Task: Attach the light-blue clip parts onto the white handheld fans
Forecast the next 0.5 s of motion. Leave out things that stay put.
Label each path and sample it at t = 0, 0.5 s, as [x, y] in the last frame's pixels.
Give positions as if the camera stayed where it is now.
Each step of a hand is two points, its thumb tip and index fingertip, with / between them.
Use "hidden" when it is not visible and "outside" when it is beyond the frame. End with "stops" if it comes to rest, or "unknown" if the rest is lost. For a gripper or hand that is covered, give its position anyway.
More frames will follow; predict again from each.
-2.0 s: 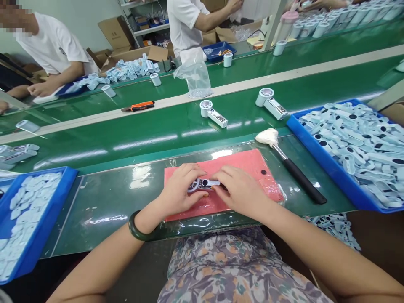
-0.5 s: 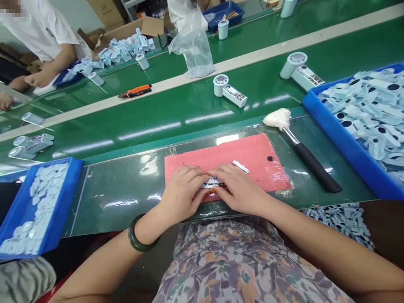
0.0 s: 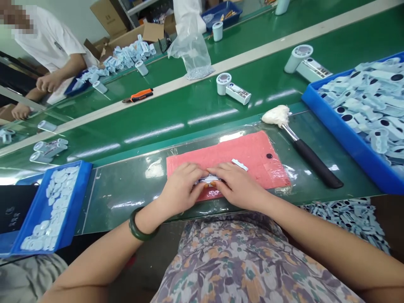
white handheld fan: [207, 182] [212, 173]
left hand: [207, 184]/[209, 178] [203, 175]/[203, 172]
right hand: [214, 180]/[206, 175] [250, 156]/[242, 150]

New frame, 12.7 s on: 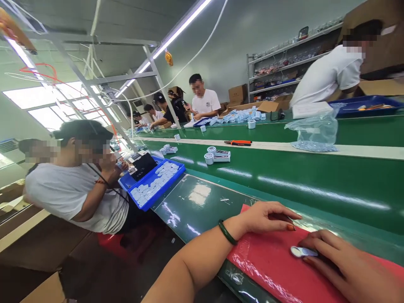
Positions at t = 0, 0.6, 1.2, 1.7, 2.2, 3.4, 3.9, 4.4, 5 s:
white handheld fan: [218, 157] [226, 152] [269, 199] [296, 247] [302, 255] [321, 191] [322, 160] stops
light-blue clip part: hidden [303, 240] [326, 218] [308, 247] [311, 258] [321, 188] [325, 159] stops
white handheld fan: [220, 152] [220, 152] [220, 152] [220, 152] [220, 152] [220, 152] [238, 155] [240, 155] [245, 184]
light-blue clip part: hidden hidden hidden hidden hidden hidden hidden [374, 278] [401, 295]
left hand: [297, 231]/[302, 219] [222, 159]/[221, 154] [254, 204]/[254, 196] [288, 253]/[291, 236] [287, 253]/[291, 252] [290, 181]/[292, 184] [262, 149]/[262, 143] [249, 155]/[246, 145] [261, 187]/[262, 180]

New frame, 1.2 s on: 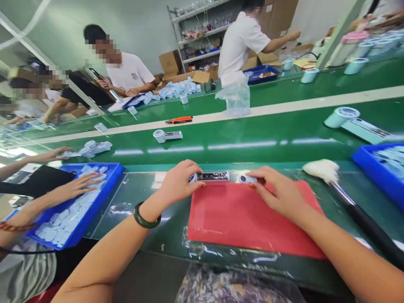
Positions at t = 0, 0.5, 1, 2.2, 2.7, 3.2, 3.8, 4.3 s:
white handheld fan: [210, 177] [232, 214] [237, 218] [244, 155] [241, 128] stops
light-blue clip part: [248, 179] [240, 209] [243, 217] [243, 153] [243, 127] stops
white handheld fan: [167, 136] [167, 136] [167, 136] [167, 136] [185, 135] [187, 134] [197, 161] [220, 191]
light-blue clip part: hidden hidden hidden hidden hidden [274, 199] [284, 202] [241, 199]
left hand: [201, 183]/[200, 175] [231, 213]/[231, 198] [230, 214]/[232, 212] [224, 152]/[226, 153] [200, 126]/[200, 120] [191, 135]/[186, 125] [204, 165]/[204, 158] [234, 211]/[237, 193]
right hand: [253, 184]/[243, 182] [239, 204]/[236, 204] [234, 211]/[227, 197] [330, 181]/[317, 168] [380, 149]/[377, 152] [280, 196]/[282, 200] [286, 206]/[281, 201] [248, 201]/[241, 197]

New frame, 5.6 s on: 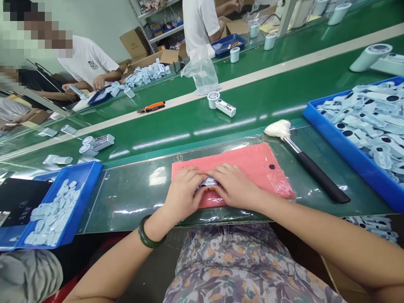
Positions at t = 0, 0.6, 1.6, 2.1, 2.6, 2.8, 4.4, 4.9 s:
white handheld fan: [208, 183] [207, 183] [211, 173] [207, 160] [208, 161] [206, 161] [200, 112] [200, 112]
light-blue clip part: [211, 181] [210, 181] [208, 173] [205, 157] [205, 159] [202, 161] [201, 111] [201, 111]
white handheld fan: [95, 147] [95, 147] [95, 147] [95, 147] [95, 147] [95, 147] [124, 132] [155, 140]
black-handled hammer with white padded head: [304, 159] [304, 159] [304, 159] [266, 167] [250, 167] [241, 174] [304, 159] [304, 159]
left hand: [203, 187]/[209, 181] [203, 184]/[207, 179] [202, 179]/[205, 169] [206, 165]/[201, 159] [205, 167]/[201, 161] [205, 166]/[201, 162] [132, 132]/[126, 130] [151, 147]/[152, 140]
right hand: [212, 186]/[204, 177] [212, 183]/[204, 175] [257, 160]/[256, 143] [265, 172]/[254, 157] [246, 172]/[233, 152] [243, 177]/[229, 163] [235, 163]/[242, 169] [247, 161]/[240, 163]

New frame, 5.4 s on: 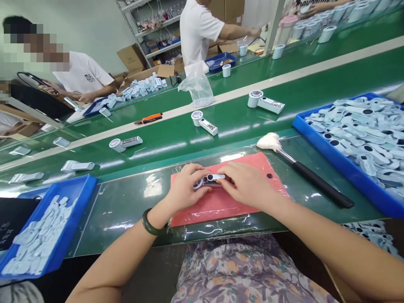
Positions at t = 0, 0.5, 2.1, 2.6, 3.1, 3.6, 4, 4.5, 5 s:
white handheld fan: [206, 182] [210, 182] [194, 130] [190, 118] stops
light-blue clip part: [215, 177] [214, 180] [191, 129] [191, 117] stops
white handheld fan: [126, 143] [126, 143] [126, 143] [140, 138] [149, 135] [215, 183] [208, 183] [213, 194] [215, 196]
light-blue clip part: hidden hidden hidden hidden [243, 170] [234, 170] [214, 181] [217, 191] [216, 192]
left hand: [208, 186]/[210, 174] [210, 183]/[211, 183] [186, 132]/[187, 132] unknown
right hand: [221, 177]/[218, 179] [217, 181]/[213, 174] [351, 123]/[345, 116] [322, 115]/[325, 118] [246, 171]/[244, 171] [240, 173]/[234, 171] [218, 183]/[218, 183] [218, 196]/[211, 185] [218, 198]/[210, 188]

